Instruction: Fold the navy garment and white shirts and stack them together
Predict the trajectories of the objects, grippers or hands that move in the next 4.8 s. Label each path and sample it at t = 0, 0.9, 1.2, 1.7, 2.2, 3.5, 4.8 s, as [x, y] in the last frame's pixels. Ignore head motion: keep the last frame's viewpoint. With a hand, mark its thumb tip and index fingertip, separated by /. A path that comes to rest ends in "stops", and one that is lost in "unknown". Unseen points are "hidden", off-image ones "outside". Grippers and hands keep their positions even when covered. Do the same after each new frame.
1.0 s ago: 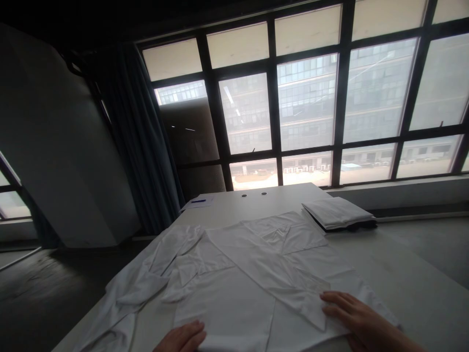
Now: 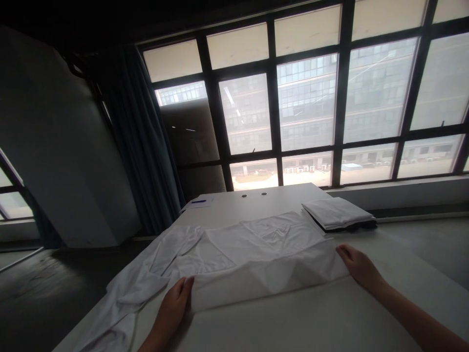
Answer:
left hand: [193, 276]/[191, 292] [188, 285]/[186, 297] [177, 288]/[179, 288] [238, 273]/[236, 279] [236, 270]/[235, 277] [264, 306]/[264, 273] [296, 291]/[294, 267]
right hand: [338, 249]/[337, 254] [337, 259]/[341, 266] [339, 259]/[344, 268] [340, 258]/[344, 268] [339, 259]/[343, 266] [300, 288]/[293, 266] [335, 280]/[320, 269]

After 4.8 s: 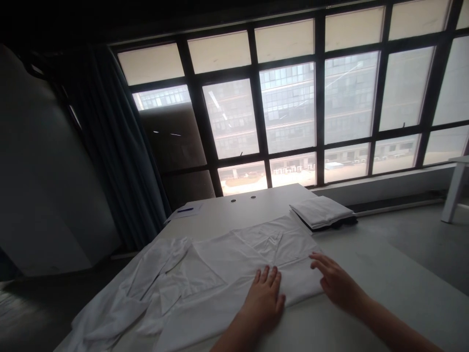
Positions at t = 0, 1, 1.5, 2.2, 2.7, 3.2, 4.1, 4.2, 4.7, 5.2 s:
white shirt: [242, 274] [248, 285] [264, 322] [260, 315] [263, 310] [273, 323] [270, 320] stops
left hand: [286, 297]/[284, 272] [204, 330]/[208, 299] unknown
right hand: [324, 280]/[310, 270] [328, 295]/[318, 271] [357, 321]/[355, 313] [316, 249]/[312, 244] [320, 235]/[317, 237] [359, 295]/[356, 298] [351, 283]/[347, 285] [352, 283]/[349, 287] [354, 283]/[350, 291] [275, 312]/[264, 286]

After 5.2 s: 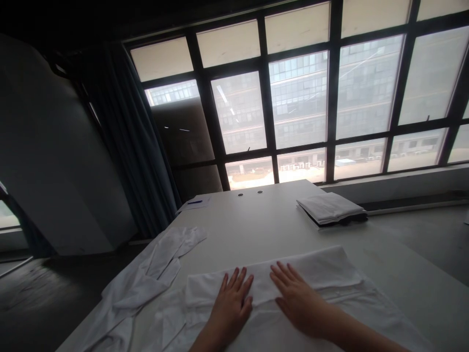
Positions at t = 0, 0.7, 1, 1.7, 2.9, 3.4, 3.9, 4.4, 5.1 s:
left hand: [249, 299]/[254, 276] [248, 298]/[249, 275] [229, 288]/[224, 272] [193, 280]/[189, 283] [233, 291]/[228, 270] [214, 290]/[205, 274] [269, 314]/[256, 275] [227, 340]/[223, 291] [218, 292]/[215, 270]
right hand: [279, 297]/[269, 273] [301, 266]/[296, 249] [338, 250]/[342, 247] [339, 248]/[341, 255] [299, 280]/[294, 258] [332, 259]/[329, 247] [276, 288]/[271, 264] [349, 263]/[348, 248] [325, 286]/[320, 262]

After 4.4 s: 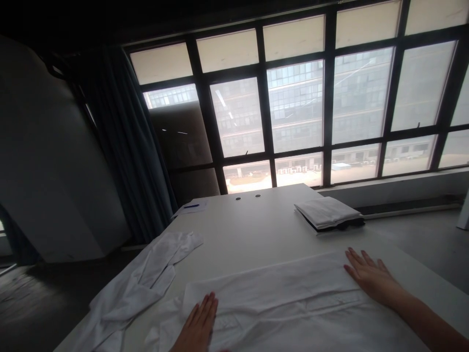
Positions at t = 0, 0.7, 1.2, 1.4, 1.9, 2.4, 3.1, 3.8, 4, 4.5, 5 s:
white shirt: [271, 309] [271, 309] [271, 309] [270, 311] [271, 306] [271, 307] [272, 307] [288, 304] [298, 306] [306, 307] [306, 304]
left hand: outside/[219, 300] [214, 301]/[211, 278] unknown
right hand: [348, 269]/[346, 253] [324, 294]/[319, 268] [331, 291]/[331, 266] [292, 308]/[285, 269] [218, 322]/[223, 279] [219, 321]/[223, 282] [219, 324]/[220, 285] [242, 283]/[239, 271] [271, 256]/[265, 263] [286, 267]/[284, 261] [262, 254]/[261, 252]

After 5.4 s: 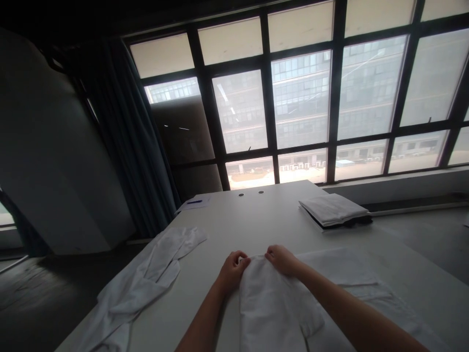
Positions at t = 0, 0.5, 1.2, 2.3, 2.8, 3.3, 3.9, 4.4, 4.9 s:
white shirt: [314, 302] [315, 302] [315, 301] [315, 296] [314, 289] stops
left hand: [249, 258]/[248, 262] [248, 259]/[248, 263] [245, 261]/[246, 264] [269, 305]/[261, 270] [255, 336]/[253, 329] [224, 343]/[242, 329] [224, 344]/[235, 337] [225, 349]/[235, 346] outside/[247, 341]
right hand: [266, 254]/[267, 257] [270, 257]/[270, 257] [276, 257]/[275, 260] [266, 303]/[259, 289] [277, 331]/[265, 324] [280, 327]/[275, 333] [287, 339]/[282, 343] [290, 351]/[280, 348] [289, 349]/[277, 340]

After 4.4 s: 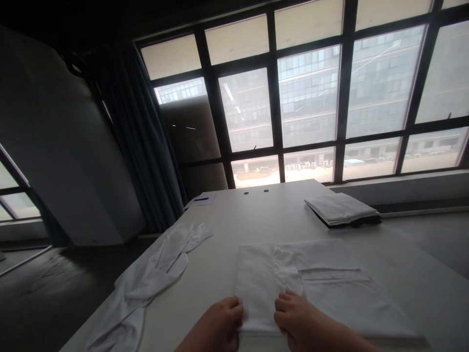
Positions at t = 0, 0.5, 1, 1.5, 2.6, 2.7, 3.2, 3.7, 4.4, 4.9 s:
white shirt: [315, 286] [315, 287] [315, 289] [315, 290] [315, 302] [316, 304] [316, 303] [316, 300] stops
left hand: [231, 335]/[240, 333] [253, 344]/[251, 329] [260, 340]/[263, 334] [260, 339]/[266, 291] [264, 288]/[255, 261] [257, 283]/[247, 259] [249, 275]/[245, 253] [269, 289]/[262, 264] [267, 290]/[255, 264] [273, 297]/[272, 273]
right hand: [293, 341]/[282, 338] [292, 339]/[280, 330] [288, 347]/[280, 334] [272, 328]/[261, 288] [283, 319]/[286, 318] [281, 321]/[287, 319] [278, 319]/[285, 317] [269, 292]/[261, 286] [289, 280]/[284, 261] [363, 273]/[357, 268]

